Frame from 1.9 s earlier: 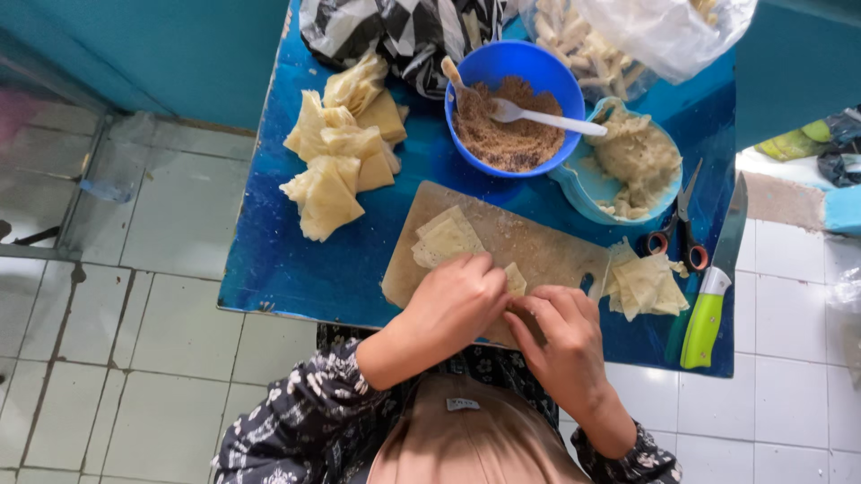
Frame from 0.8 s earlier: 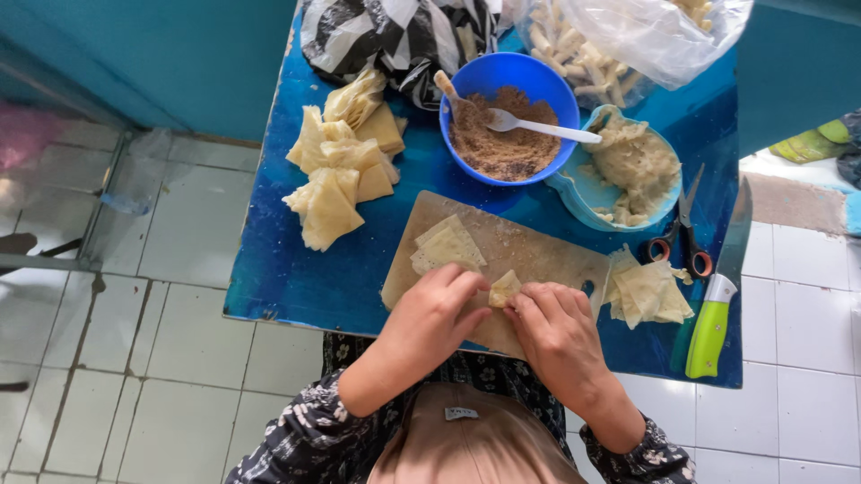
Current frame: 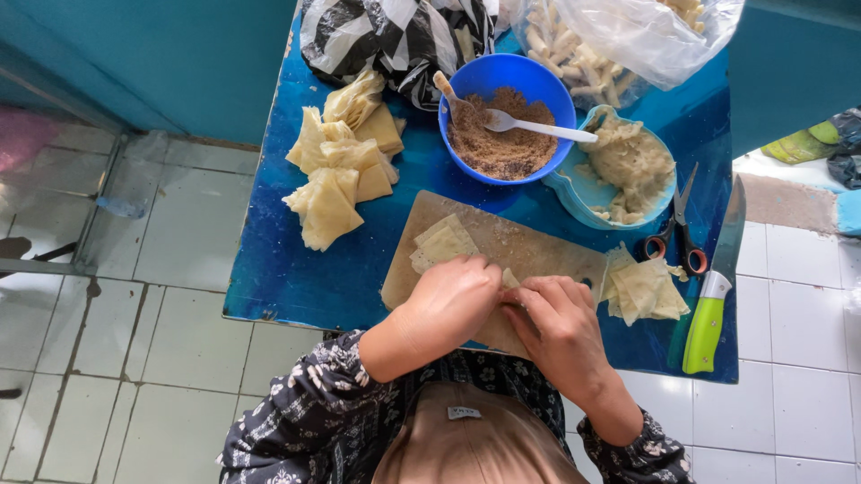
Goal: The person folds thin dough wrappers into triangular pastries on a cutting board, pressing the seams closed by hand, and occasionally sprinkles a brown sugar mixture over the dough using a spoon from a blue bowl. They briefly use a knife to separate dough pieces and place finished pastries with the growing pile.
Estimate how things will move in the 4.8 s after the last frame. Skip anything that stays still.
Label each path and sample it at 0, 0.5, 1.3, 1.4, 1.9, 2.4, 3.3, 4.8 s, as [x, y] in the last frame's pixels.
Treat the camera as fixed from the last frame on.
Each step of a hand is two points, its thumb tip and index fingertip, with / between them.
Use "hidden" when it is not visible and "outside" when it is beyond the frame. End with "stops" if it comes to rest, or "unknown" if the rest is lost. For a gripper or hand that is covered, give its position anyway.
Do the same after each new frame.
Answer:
white plastic spoon: [538, 128] [538, 128] [538, 128] [538, 128] [538, 128] [538, 128] [538, 125] [546, 290]
folded dough wrapper: [510, 282] [508, 289] [501, 279] [500, 273] outside hidden hidden hidden
thin triangular dough wrapper: [447, 241] [447, 241] [447, 241] [447, 241] [447, 241] [440, 247] [510, 301] [500, 307]
left hand: [490, 296]/[489, 288] [497, 306]/[499, 298] [492, 281]/[492, 239] [470, 262]/[460, 219] [445, 254]/[426, 210] [439, 230]/[430, 220] [486, 290]/[480, 288] [475, 292]/[474, 267]
right hand: [513, 314]/[512, 296] [514, 313]/[513, 297] [519, 303]/[514, 268] [516, 294]/[514, 262] [738, 6]/outside [500, 300]/[479, 271] [580, 154]/[604, 124] [616, 306]/[603, 293]

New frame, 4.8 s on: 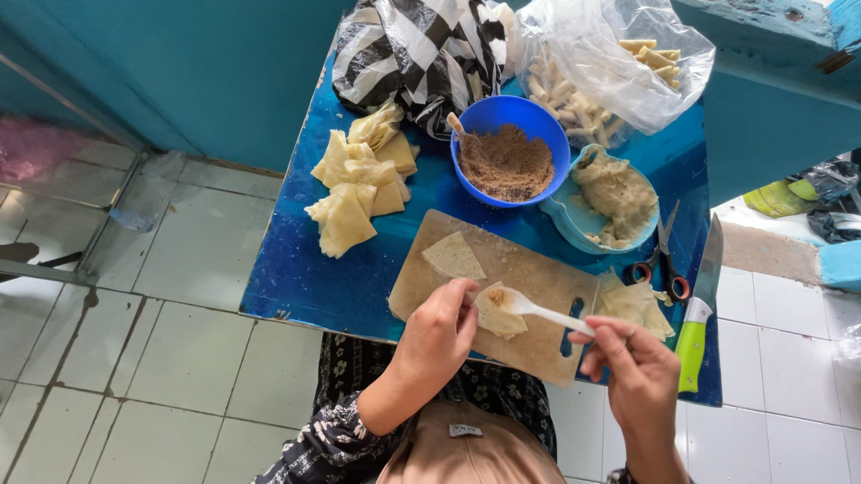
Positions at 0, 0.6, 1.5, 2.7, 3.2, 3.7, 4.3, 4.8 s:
white plastic spoon: [541, 312] [537, 334] [540, 333] [537, 159] stops
left hand: [474, 310]/[475, 287] [478, 311]/[476, 274] [482, 312]/[478, 270] [495, 316]/[488, 314] [494, 317]/[491, 314] [495, 317]/[493, 291] [491, 317]/[498, 299] [484, 334]/[483, 321]
right hand: [607, 331]/[594, 319] [586, 371]/[584, 352] [594, 371]/[590, 351] [561, 252]/[570, 255] [531, 321]/[536, 314] [514, 312]/[518, 297] [508, 347]/[511, 320] [507, 322]/[513, 316]

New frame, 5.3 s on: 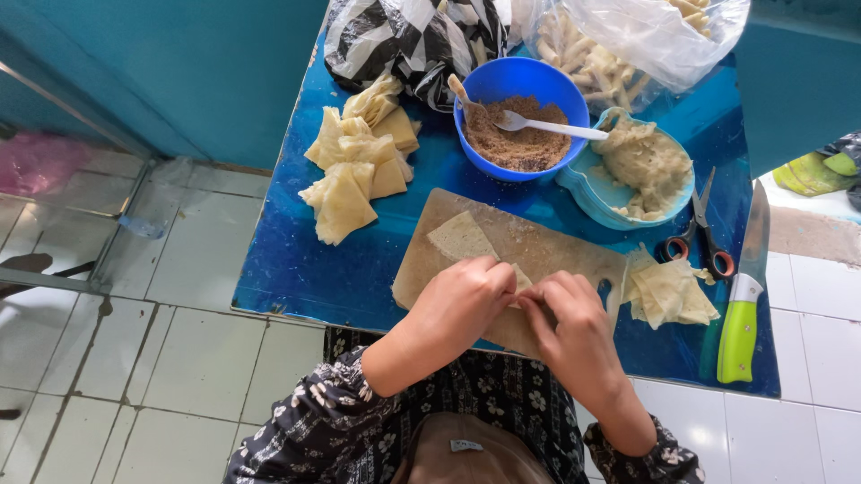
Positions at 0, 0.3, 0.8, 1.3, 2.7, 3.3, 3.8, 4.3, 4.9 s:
thin triangular dough wrapper: [519, 284] [517, 283] [513, 285] [519, 275] [520, 306] [503, 286] outside hidden hidden
thin triangular dough wrapper: [461, 238] [461, 238] [461, 238] [461, 238] [461, 238] [461, 238] [461, 238] [466, 236] [510, 271]
left hand: [508, 297]/[505, 292] [486, 311]/[493, 301] [500, 287]/[504, 277] [507, 290]/[505, 282] [504, 324]/[516, 283] [453, 253]/[444, 232] [459, 233]/[451, 227] [462, 244]/[458, 223] [494, 278]/[494, 257]
right hand: [524, 302]/[527, 298] [525, 310]/[525, 298] [523, 292]/[529, 289] [522, 301]/[525, 286] [528, 324]/[526, 299] [515, 291]/[517, 276] outside [504, 284]/[491, 261] [578, 139]/[587, 121]

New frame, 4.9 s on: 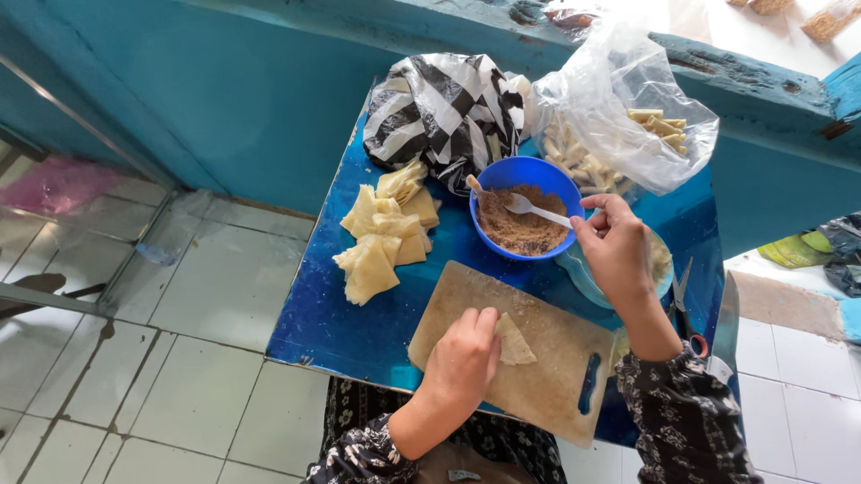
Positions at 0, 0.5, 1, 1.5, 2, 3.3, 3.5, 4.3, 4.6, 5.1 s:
white plastic spoon: [545, 214] [547, 214] [567, 219] [547, 358] [532, 373] [535, 220] stops
thin triangular dough wrapper: [513, 342] [510, 341] [505, 342] [498, 345] [495, 349] [501, 344] [500, 342] [493, 338] [495, 336] [499, 333]
left hand: [496, 339]/[496, 320] [492, 347]/[496, 326] [486, 345]/[490, 324] [479, 349]/[480, 324] [481, 346]/[480, 319] [493, 349]/[488, 340] [491, 350]/[486, 340] [484, 355]/[489, 347] [480, 360]/[488, 350] [492, 338]/[488, 336]
right hand: [575, 219]/[584, 204] [578, 216]/[578, 214] [618, 227]/[613, 225] [605, 382]/[601, 366] [577, 421]/[575, 402] [521, 360]/[539, 351] [523, 353]/[531, 347] [512, 370]/[507, 354] [510, 350]/[515, 348] [505, 348]/[505, 339]

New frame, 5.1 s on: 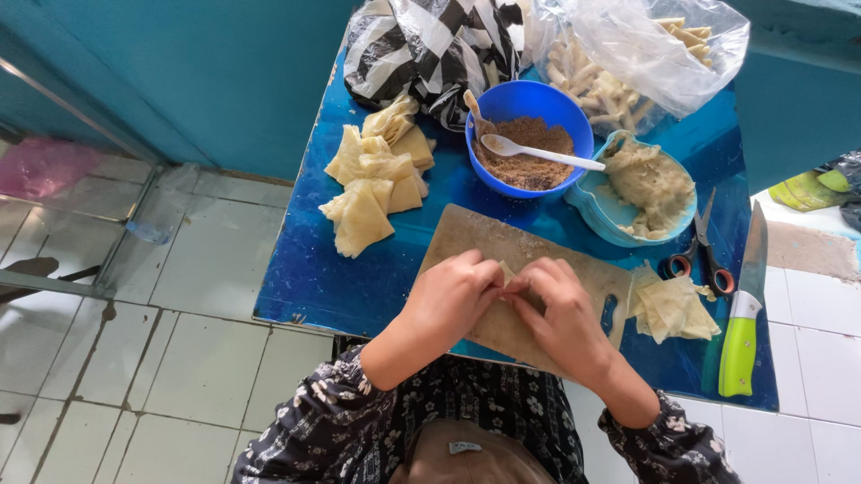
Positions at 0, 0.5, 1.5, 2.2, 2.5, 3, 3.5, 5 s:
thin triangular dough wrapper: [506, 277] [504, 278] [504, 287] [512, 305] [493, 283] [524, 232] hidden hidden
stack of dough wrappers: [359, 219] [359, 219] [359, 219] [359, 219] [359, 219] [359, 219] [359, 219] [433, 237]
left hand: [498, 289]/[494, 287] [496, 295]/[491, 291] [490, 293]/[489, 290] [480, 324]/[506, 274] [460, 305]/[486, 255] [446, 270]/[425, 217] [419, 265]/[410, 238] [407, 246]/[421, 205]
right hand: [512, 299]/[513, 289] [513, 299]/[512, 290] [516, 307]/[516, 284] [517, 314]/[509, 277] [510, 299]/[500, 280] [532, 243]/[537, 235] [719, 7]/outside [445, 244]/[449, 228]

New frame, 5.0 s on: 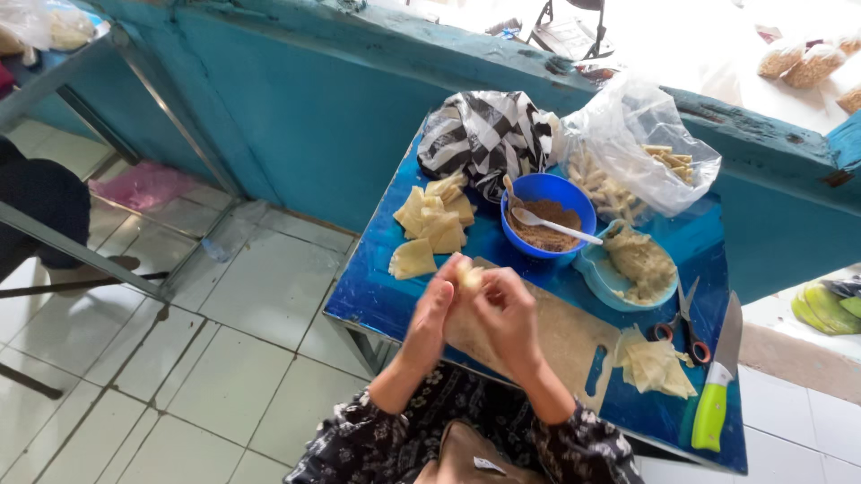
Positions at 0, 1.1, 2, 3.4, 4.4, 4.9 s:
stack of dough wrappers: [465, 278] [440, 293] [420, 287] [434, 306] [478, 293] [472, 296]
thin pale dough sheet: hidden hidden [515, 275] [529, 293] [501, 308] [503, 337]
left hand: [444, 283]/[458, 255] [411, 285]/[445, 257] [392, 276]/[418, 250] [441, 292]/[446, 281] [488, 305]/[478, 296] [440, 286]/[490, 269]
right hand: [472, 289]/[477, 277] [445, 304]/[449, 294] [524, 271]/[527, 270] [538, 293]/[540, 297] [508, 308]/[514, 297] [476, 330]/[484, 316]

